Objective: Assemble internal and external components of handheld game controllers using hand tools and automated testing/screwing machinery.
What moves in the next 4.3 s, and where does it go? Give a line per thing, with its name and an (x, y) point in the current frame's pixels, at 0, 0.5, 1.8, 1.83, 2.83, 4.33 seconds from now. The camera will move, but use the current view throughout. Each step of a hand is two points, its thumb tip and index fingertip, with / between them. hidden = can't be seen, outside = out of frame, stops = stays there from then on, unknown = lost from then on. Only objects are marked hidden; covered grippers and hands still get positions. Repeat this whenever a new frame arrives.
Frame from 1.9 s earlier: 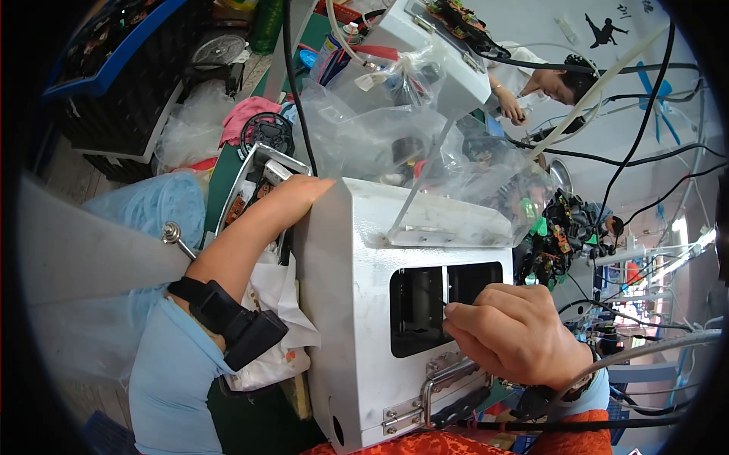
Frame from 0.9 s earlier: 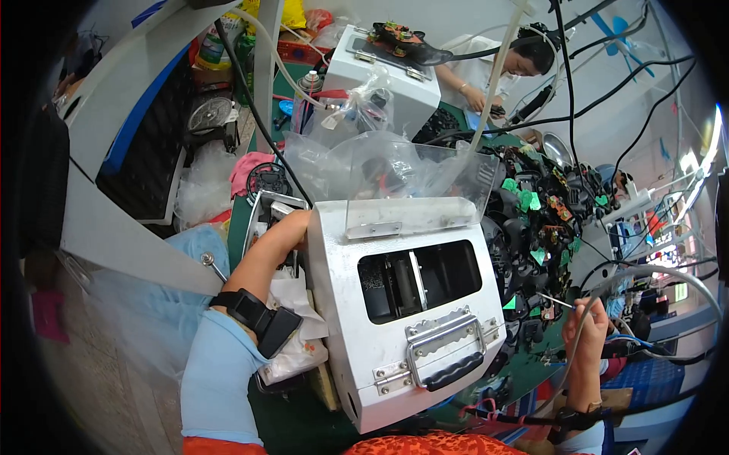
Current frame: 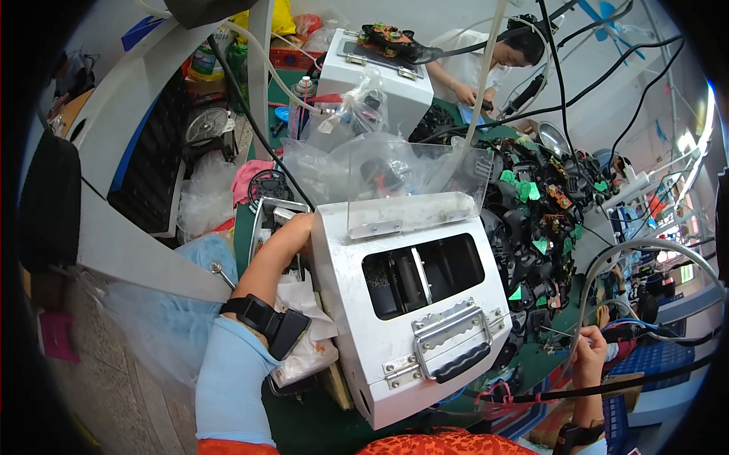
small hand screwdriver: (564, 333) (554, 333) (539, 355) (538, 358) (538, 378) (517, 362)
left hand: (330, 215)/(334, 222) (330, 219)/(335, 225) (322, 209)/(325, 219) (320, 207)/(323, 219) (382, 448)/(385, 441) (375, 404)/(365, 406)
right hand: (579, 333)/(578, 336) (568, 333)/(569, 334) (547, 354)/(549, 352) (547, 357)/(549, 354) (545, 378)/(544, 377) (512, 358)/(512, 353)

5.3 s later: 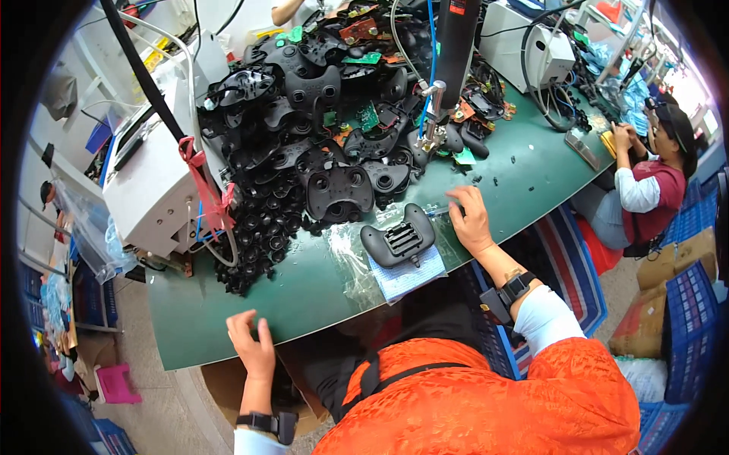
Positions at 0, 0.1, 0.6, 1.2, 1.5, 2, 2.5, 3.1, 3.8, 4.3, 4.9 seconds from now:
assembled black game controller: (400, 239) (400, 239) (400, 237) (381, 240) (394, 255) (399, 253) (398, 242) (400, 239) (411, 234) stops
black electric screwdriver with hoses: (454, 51) (454, 51) (454, 51) (454, 51) (454, 51) (458, 56) (478, 77) (453, 60) (450, 51) (438, 40) (426, 49)
left hand: (257, 316)/(247, 309) (293, 330)/(288, 317) (382, 269)/(396, 238) (354, 244)/(357, 233) (381, 285)/(387, 260) (388, 285)/(401, 268) (393, 276)/(408, 259) (401, 279)/(410, 253) (422, 271)/(407, 220) (416, 265)/(404, 221) (416, 264)/(404, 219)
right hand: (453, 207)/(451, 197) (458, 216)/(451, 196) (434, 248)/(424, 223) (408, 245)/(398, 212) (462, 188)/(458, 155) (464, 69)/(444, 51) (515, 67)/(478, 31) (476, 60)/(449, 16) (473, 63)/(448, 25) (439, 38)/(422, 10) (421, 55)/(419, 33)

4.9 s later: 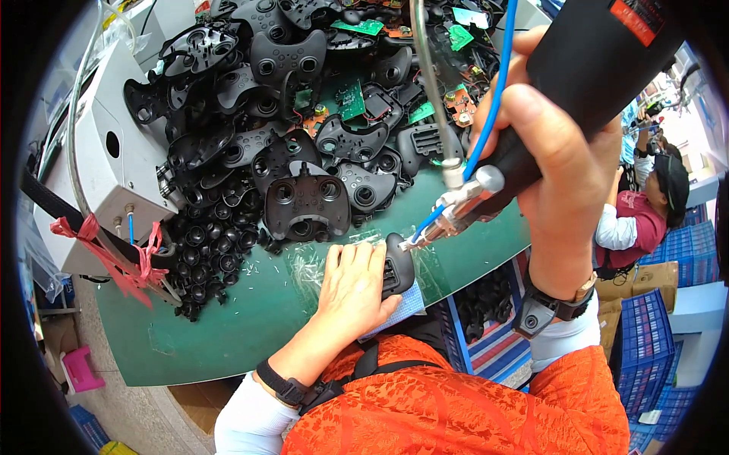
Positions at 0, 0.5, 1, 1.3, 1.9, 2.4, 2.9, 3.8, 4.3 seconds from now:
black electric screwdriver with hoses: (564, 97) (575, 98) (554, 100) (545, 101) (545, 113) (609, 113) (609, 125) (605, 120) (613, 148)
left hand: (393, 297)/(385, 244) (396, 296)/(383, 244) (395, 296)/(384, 253) (396, 296)/(386, 252) (396, 296)/(386, 247) (396, 299)/(388, 250) (399, 288)/(387, 247) (394, 305)/(388, 260) (380, 305)/(358, 240)
right hand: (530, 88)/(512, 32) (534, 74)/(531, 15) (503, 105)/(501, 37) (496, 113)/(502, 44) (468, 146)/(495, 79) (578, 108)/(561, 33) (628, 126)/(576, 28) (589, 86)/(587, 46) (601, 133)/(594, 66)

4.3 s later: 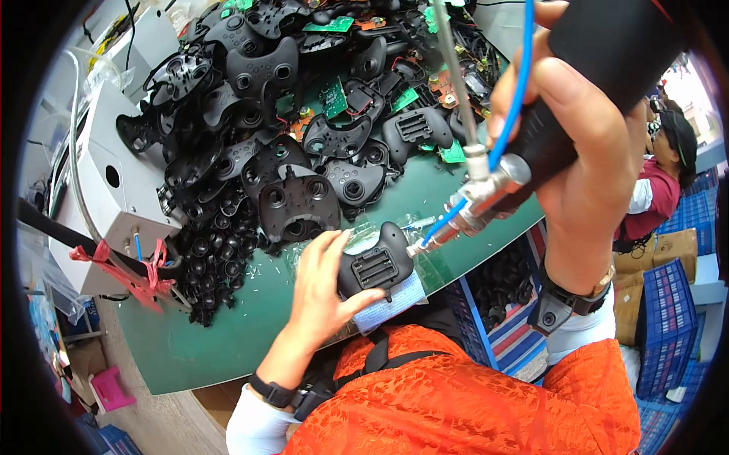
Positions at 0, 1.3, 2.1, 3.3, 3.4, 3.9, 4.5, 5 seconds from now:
black electric screwdriver with hoses: (581, 97) (632, 154) (567, 143) (562, 105) (573, 92) (566, 80) (560, 78) (546, 78)
white screw feeder lid with handle: (91, 180) (91, 180) (91, 180) (91, 180) (91, 180) (88, 182) (50, 163) (41, 169)
left hand: (378, 296)/(348, 234) (380, 294)/(373, 240) (381, 294)/(373, 239) (350, 312)/(327, 283) (279, 316)/(258, 311) (142, 232)/(113, 202) unknown
right hand: (545, 77)/(531, 6) (600, 154)/outside (452, 181)/(459, 76) (515, 127)/(517, 50) (521, 119)/(524, 52) (516, 109)/(524, 52) (520, 96)/(529, 46) (505, 99)/(516, 53)

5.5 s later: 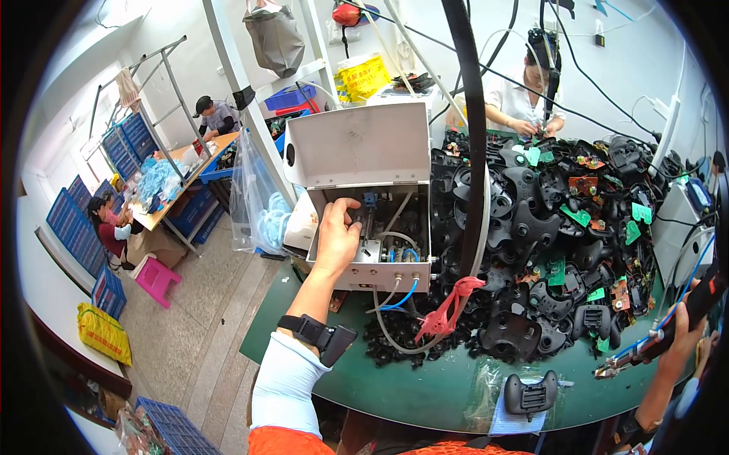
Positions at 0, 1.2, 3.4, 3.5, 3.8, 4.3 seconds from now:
black electric screwdriver with hoses: (689, 311) (685, 312) (684, 285) (683, 284) (682, 311) (651, 337)
left hand: (357, 226)/(355, 205) (341, 209)/(338, 207) (313, 196)/(313, 192) (313, 196)/(313, 192) (345, 270)/(346, 259) (503, 419)/(530, 374)
right hand: (681, 308)/(693, 285) (684, 305)/(694, 278) (681, 275)/(687, 250) (681, 275)/(687, 250) (671, 312)/(675, 281) (626, 352)/(641, 315)

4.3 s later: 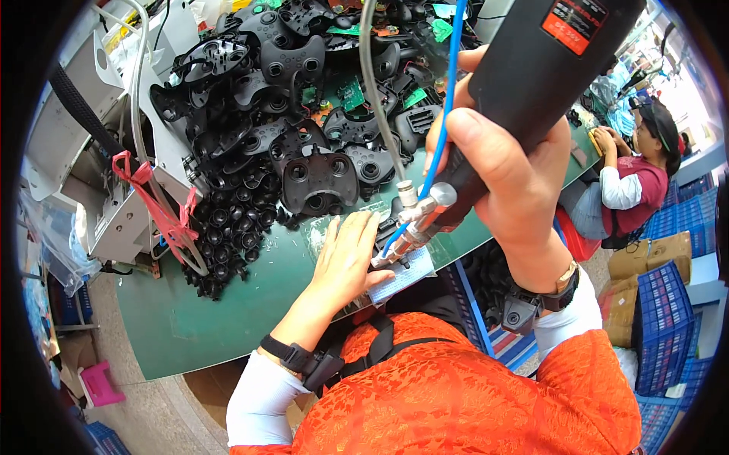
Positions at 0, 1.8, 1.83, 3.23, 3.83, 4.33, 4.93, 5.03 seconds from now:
assembled black game controller: (385, 239) (397, 252) (397, 254) (258, 341) (259, 400) hidden hidden hidden
black electric screwdriver with hoses: (513, 102) (513, 126) (501, 116) (486, 11) stops
black controller front shell: (320, 183) (320, 183) (320, 183) (320, 183) (330, 187) (321, 194) (333, 208) (338, 215)
left hand: (385, 277)/(375, 215) (396, 271)/(395, 222) (394, 270)/(395, 220) (239, 339)/(259, 330) (249, 411)/(250, 411) (241, 355)/(238, 350) (325, 259)/(319, 239) (327, 257)/(320, 234)
right hand: (459, 113)/(458, 56) (441, 181)/(463, 118) (439, 173)/(463, 108) (400, 257)/(394, 245) (346, 192)/(327, 156) (361, 109)/(380, 87) (374, 113)/(381, 99) (371, 114)/(379, 99)

